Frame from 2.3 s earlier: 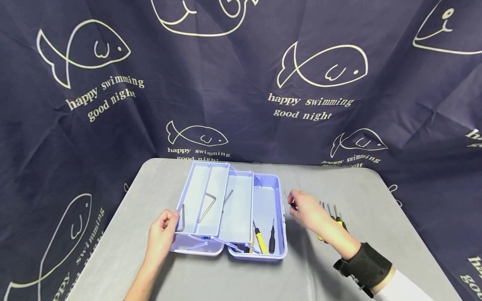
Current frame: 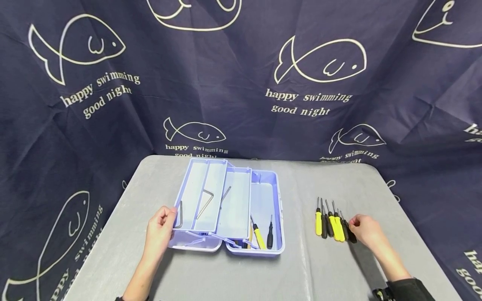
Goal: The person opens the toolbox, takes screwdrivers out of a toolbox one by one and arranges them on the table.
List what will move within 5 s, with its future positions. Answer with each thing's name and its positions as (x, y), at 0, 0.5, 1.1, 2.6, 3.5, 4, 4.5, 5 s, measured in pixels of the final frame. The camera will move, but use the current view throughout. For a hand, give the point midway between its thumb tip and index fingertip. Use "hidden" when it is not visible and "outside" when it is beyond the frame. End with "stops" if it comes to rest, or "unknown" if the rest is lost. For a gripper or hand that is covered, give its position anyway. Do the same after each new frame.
yellow and black screwdriver: (258, 234) (258, 234) (258, 234) (258, 234) (258, 234) (261, 242) (265, 240) (269, 229)
right hand: (351, 228) (351, 229) (351, 229) (266, 210) (254, 236) (257, 237) (257, 234) (260, 222)

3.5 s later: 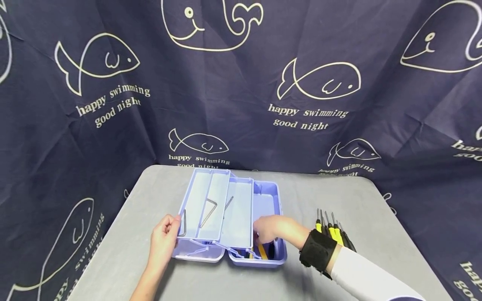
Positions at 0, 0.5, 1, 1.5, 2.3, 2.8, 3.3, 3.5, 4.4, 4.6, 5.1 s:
yellow and black screwdriver: (261, 249) (264, 249) (268, 248) (272, 237) (293, 228) (323, 226) (347, 233) stops
right hand: (256, 244) (260, 245) (260, 241) (263, 229) (286, 224) (316, 226) (343, 227) (348, 231) (355, 237) stops

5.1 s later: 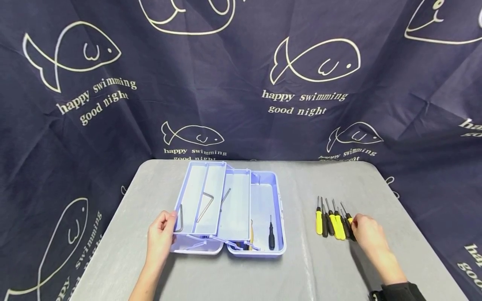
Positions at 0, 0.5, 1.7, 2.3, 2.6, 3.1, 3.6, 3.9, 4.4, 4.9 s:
black-handled screwdriver: (271, 236) (271, 236) (271, 236) (271, 236) (267, 239) (268, 235) (267, 228) (267, 223) (268, 219) (296, 218)
right hand: (355, 226) (353, 225) (261, 213) (262, 239) (263, 242) (263, 231) (261, 222) (259, 219) (258, 212) (275, 207)

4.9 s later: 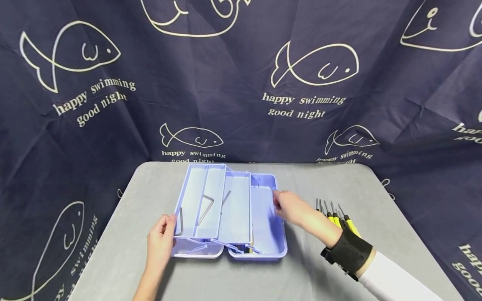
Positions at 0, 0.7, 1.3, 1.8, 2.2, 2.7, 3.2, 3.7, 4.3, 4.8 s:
black-handled screwdriver: (297, 220) (335, 219) (350, 222) (349, 225) stops
right hand: (276, 209) (332, 212) (351, 221) (349, 226) (348, 226) (348, 227) (343, 220) (301, 224) (282, 221) (280, 219)

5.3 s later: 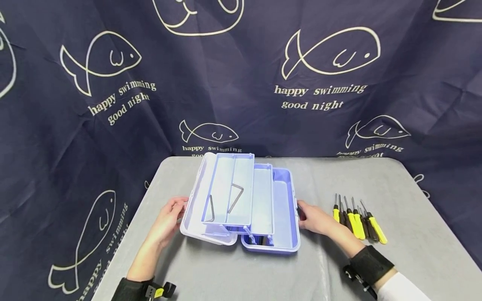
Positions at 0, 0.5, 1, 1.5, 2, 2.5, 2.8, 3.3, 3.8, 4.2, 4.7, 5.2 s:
lavender toolbox with white lid and pink handle: (242, 205) (246, 205) (248, 204) (253, 203) (261, 202) (264, 202) (266, 203) (269, 204) (272, 207) stops
left hand: (183, 204) (190, 207) (197, 203) (206, 198) (217, 200) (235, 198) (245, 198) (259, 203) (266, 206) (267, 206) (274, 210) (277, 216)
right hand: (294, 215) (295, 217) (304, 216) (308, 212) (309, 212) (308, 209) (308, 208) (306, 204) (305, 202) (304, 202) (301, 201) (298, 197)

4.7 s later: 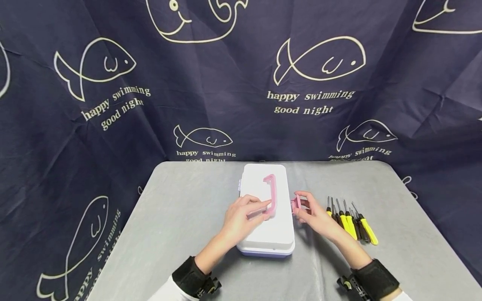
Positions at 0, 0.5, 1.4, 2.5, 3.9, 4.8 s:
left hand: (268, 212) (271, 218) (267, 217) (252, 215) (238, 247) unknown
right hand: (294, 203) (291, 200) (289, 205) (289, 206) (277, 170) unknown

